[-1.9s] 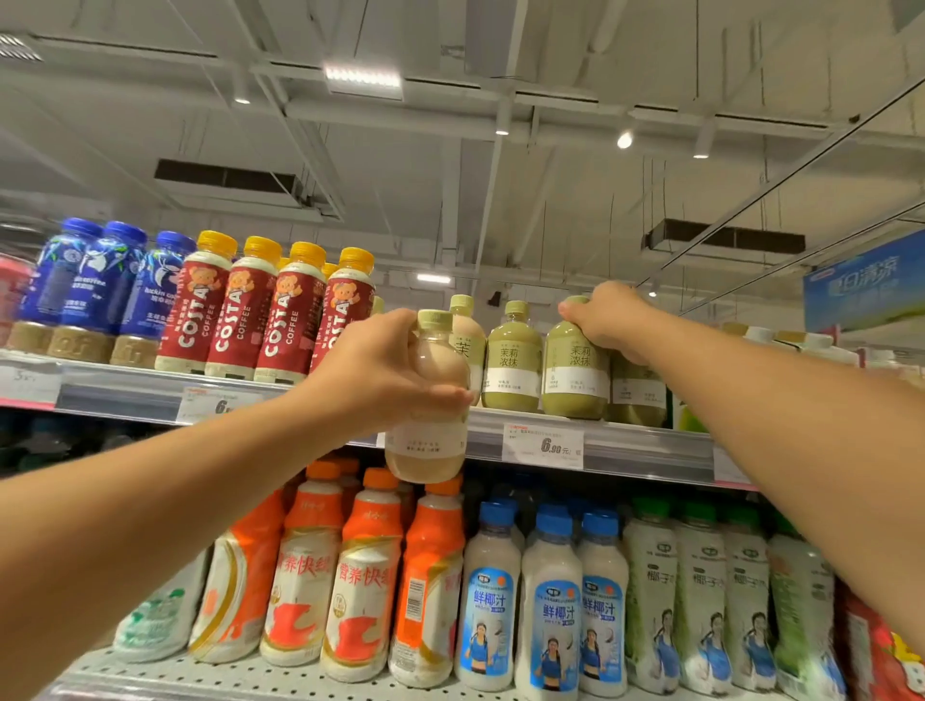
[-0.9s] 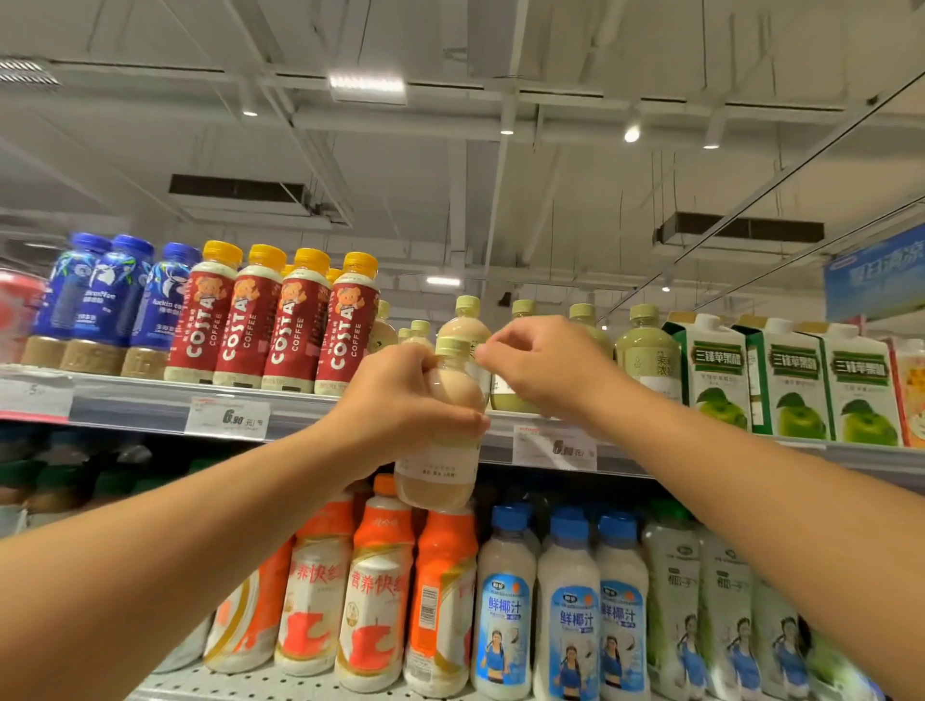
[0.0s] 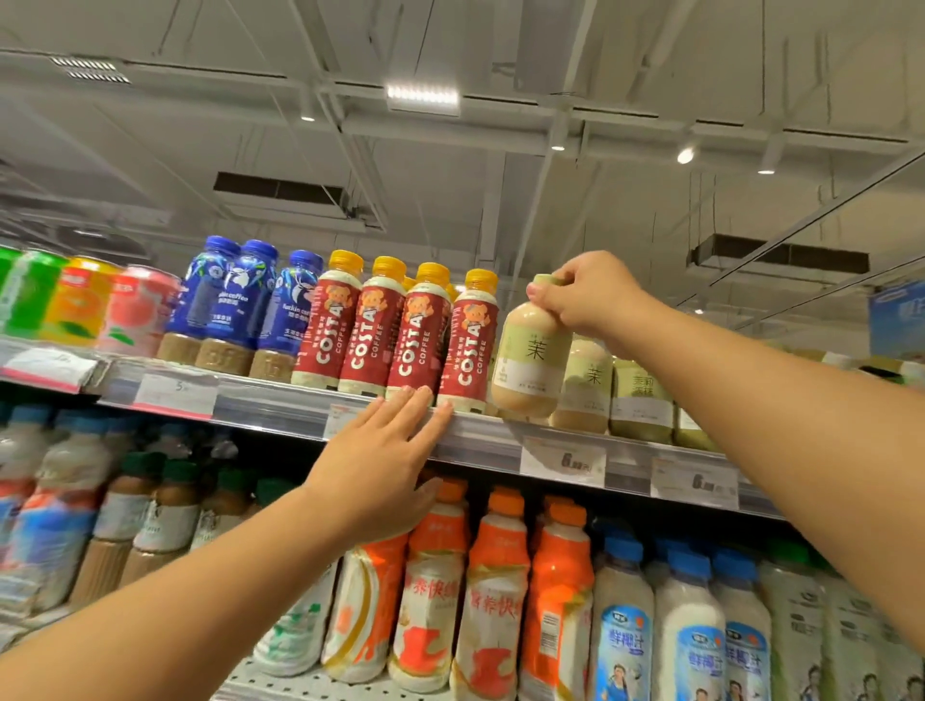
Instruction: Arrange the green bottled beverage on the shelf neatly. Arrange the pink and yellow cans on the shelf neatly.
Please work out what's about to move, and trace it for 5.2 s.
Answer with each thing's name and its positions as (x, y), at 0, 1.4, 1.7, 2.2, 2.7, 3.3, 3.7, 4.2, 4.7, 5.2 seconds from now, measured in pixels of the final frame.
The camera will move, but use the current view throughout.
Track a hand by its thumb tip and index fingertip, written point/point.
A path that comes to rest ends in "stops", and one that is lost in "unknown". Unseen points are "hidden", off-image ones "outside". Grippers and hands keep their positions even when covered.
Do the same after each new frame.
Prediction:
beige milk tea bottle with pale green label: (530, 351) (514, 364) (524, 364) (524, 364) (524, 364) (524, 364) (524, 364) (524, 364) hidden hidden
left hand: (447, 473)/(452, 389) (440, 437)/(451, 403) (440, 450)/(451, 402) (408, 484)/(435, 410) (176, 482)/(213, 397) (155, 500)/(224, 402) (69, 488)/(142, 402) outside/(10, 353) outside outside
right hand: (525, 284)/(540, 298) (495, 392)/(522, 318) (487, 439)/(506, 372) (500, 526)/(513, 419) (504, 523)/(519, 426) (306, 495)/(309, 405) (299, 485)/(310, 405) (144, 459)/(178, 374) (10, 447)/(41, 363) outside/(41, 359)

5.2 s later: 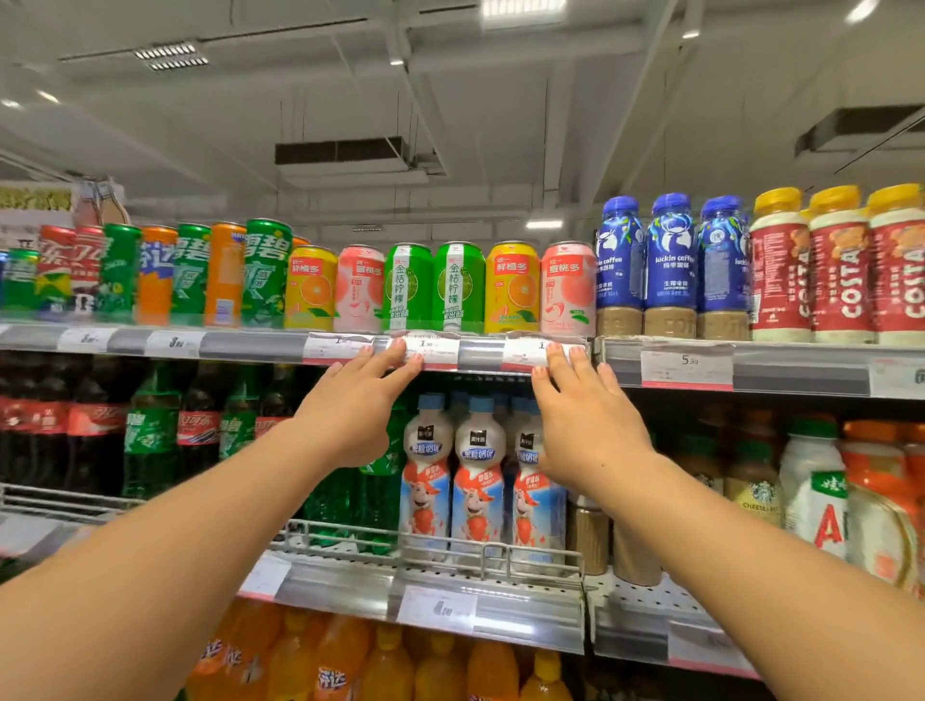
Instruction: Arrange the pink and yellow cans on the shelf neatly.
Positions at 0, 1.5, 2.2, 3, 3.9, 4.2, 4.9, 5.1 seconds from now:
pink peach drink can: (360, 289) (360, 289) (364, 287) (310, 303) (297, 334) (245, 329) (188, 343) (189, 343)
yellow orange drink can: (512, 288) (512, 288) (512, 288) (512, 288) (503, 277) (430, 217) (337, 259) (338, 271)
left hand: (363, 422)/(419, 346) (367, 289)/(355, 230) (387, 303)/(358, 241) (332, 323)/(321, 276) (321, 347)/(307, 304) (270, 341)/(254, 294) (205, 362)/(200, 311) (196, 362)/(206, 312)
right hand: (535, 431)/(533, 350) (489, 402)/(487, 345) (501, 413)/(494, 355) (499, 270)/(530, 227) (470, 268)/(518, 231) (402, 202)/(437, 167) (309, 245)/(352, 230) (310, 257)/(356, 249)

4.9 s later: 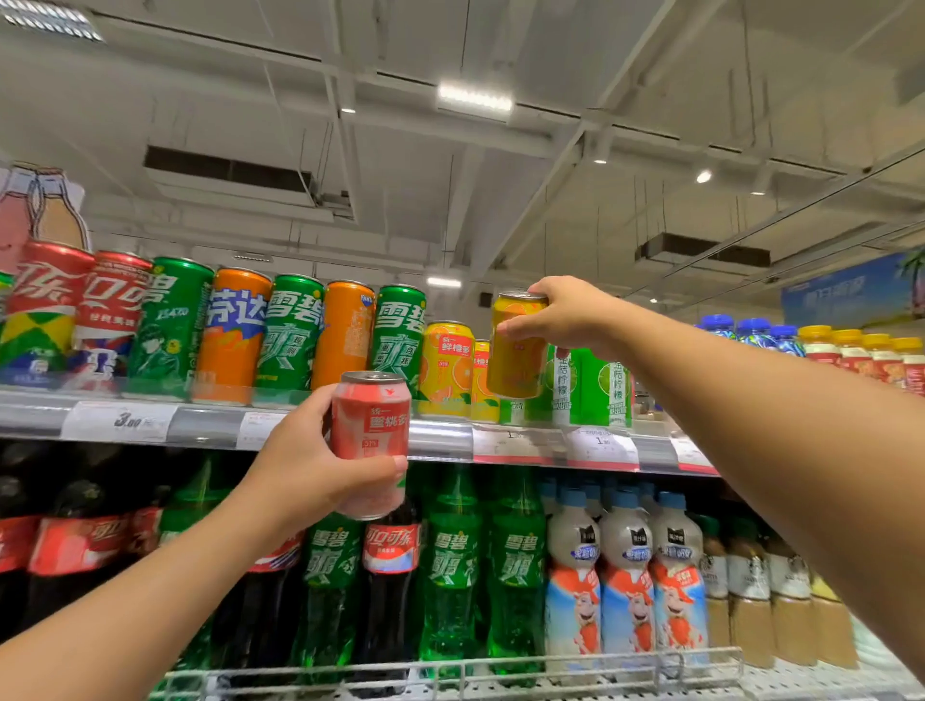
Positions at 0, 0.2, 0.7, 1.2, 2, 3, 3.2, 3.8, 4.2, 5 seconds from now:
pink peach drink can: (370, 442) (374, 442) (371, 444) (371, 446) (613, 513) (711, 365) (688, 365) (654, 388) stops
yellow orange drink can: (517, 345) (506, 356) (500, 374) stops
left hand: (409, 470)/(382, 399) (413, 472)/(383, 399) (408, 472)/(383, 403) (409, 475)/(385, 402) (653, 566)/(627, 479) (595, 511)/(600, 429) (590, 503)/(600, 430) (583, 509)/(600, 426) stops
right hand: (494, 329)/(519, 314) (480, 339)/(513, 332) (464, 350)/(510, 352) (471, 348)/(518, 338) (593, 489)/(610, 466) (699, 333)/(713, 340) (668, 333)/(692, 340) (633, 355)/(653, 357) (629, 354)/(654, 364) (692, 367)/(690, 360)

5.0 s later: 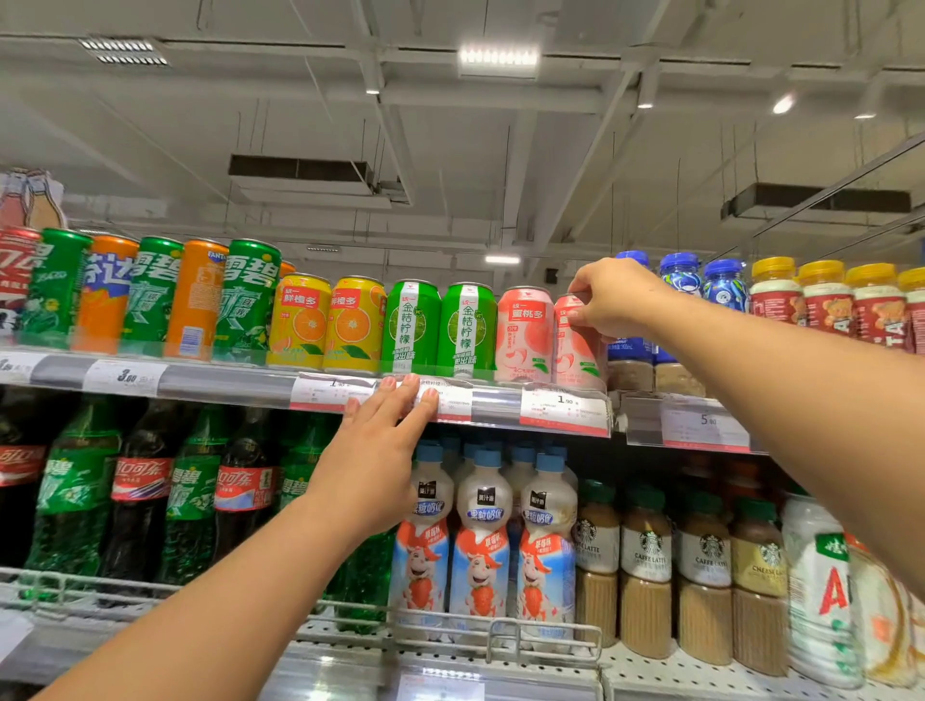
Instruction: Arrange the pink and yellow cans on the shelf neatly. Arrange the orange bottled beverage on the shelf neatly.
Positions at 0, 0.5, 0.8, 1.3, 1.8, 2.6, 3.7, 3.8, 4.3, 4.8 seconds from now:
left hand: (403, 463)/(432, 377) (400, 470)/(432, 380) (388, 474)/(432, 382) outside/(310, 598) outside/(294, 651) outside/(263, 698) outside outside outside outside
right hand: (569, 312)/(578, 305) (505, 411)/(489, 381) (496, 491)/(486, 433) (459, 604)/(440, 501) outside/(466, 672) outside/(464, 682) outside outside outside outside

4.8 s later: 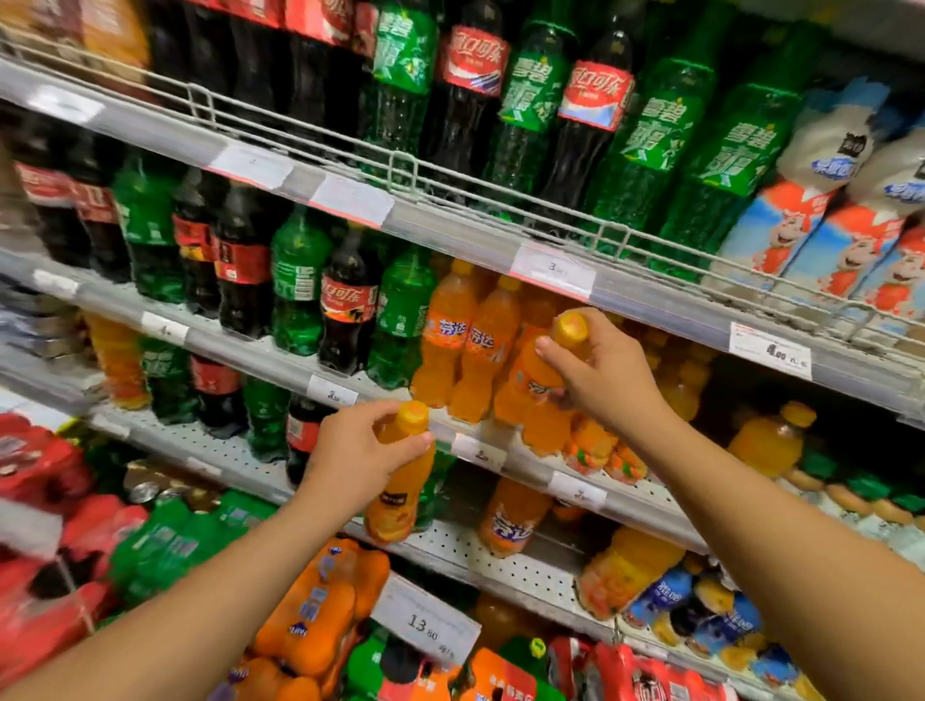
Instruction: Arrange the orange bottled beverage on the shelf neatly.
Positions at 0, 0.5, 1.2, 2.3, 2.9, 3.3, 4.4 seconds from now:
Minute Maid orange juice bottle: (400, 474) (382, 468) (415, 461) (763, 470) (714, 445) (699, 437) (723, 440)
orange Fanta bottle: (539, 371) (524, 373) (524, 371) (514, 382) stops
left hand: (431, 435)/(422, 425) (413, 427)/(408, 417) (448, 422)/(442, 411) (673, 398)/(692, 325) (600, 376)/(655, 297) (593, 379)/(653, 298) (597, 368)/(643, 289)
right hand: (537, 339)/(553, 331) (530, 326)/(549, 309) (542, 324)/(538, 322) (755, 457)/(779, 428) (711, 423)/(764, 397) (706, 423)/(740, 410) (700, 349)/(680, 326)

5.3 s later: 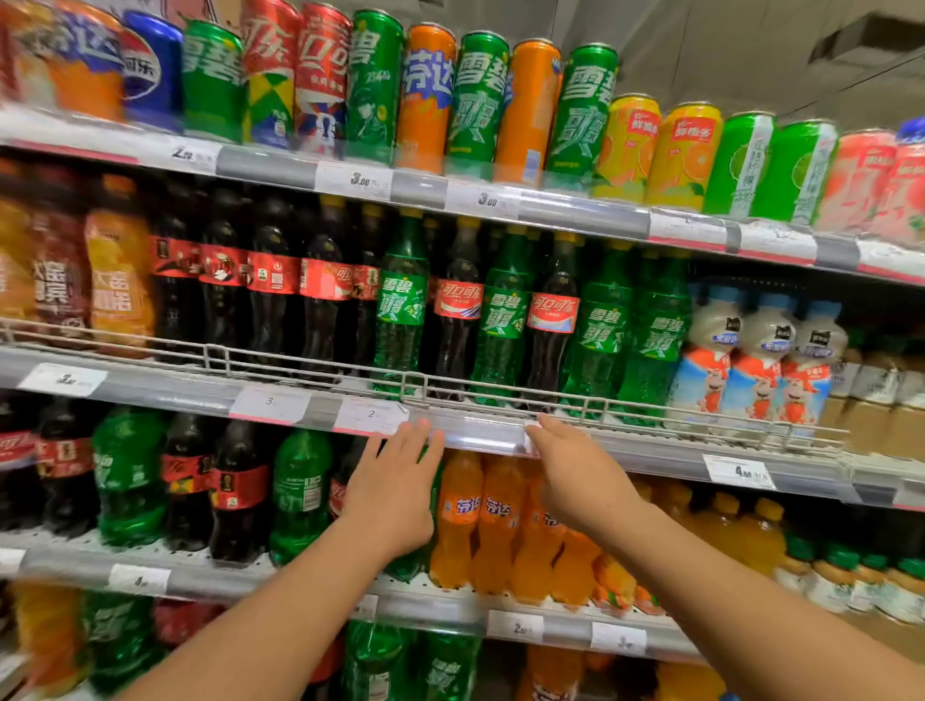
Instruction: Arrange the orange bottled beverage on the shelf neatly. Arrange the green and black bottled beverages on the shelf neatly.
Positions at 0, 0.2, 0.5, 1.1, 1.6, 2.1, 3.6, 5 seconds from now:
green Sprite bottle: (400, 304) (400, 304) (400, 304) (406, 309) (408, 307) (418, 310) (469, 453) (451, 459)
Coca-Cola bottle: (551, 318) (551, 318) (551, 318) (551, 318) (551, 318) (551, 318) (551, 318) (570, 328)
left hand: (425, 499)/(440, 419) (419, 496)/(441, 418) (419, 485)/(442, 418) (345, 436)/(334, 377) (343, 412)/(335, 386) (341, 394)/(331, 383) (516, 443)/(498, 404) (485, 455)/(477, 415)
right hand: (553, 476)/(528, 423) (507, 465)/(487, 418) (481, 458)/(482, 442) (361, 234)/(411, 257) (408, 233)/(427, 255) (414, 238)/(442, 248) (579, 287)/(583, 278) (580, 247)/(595, 275)

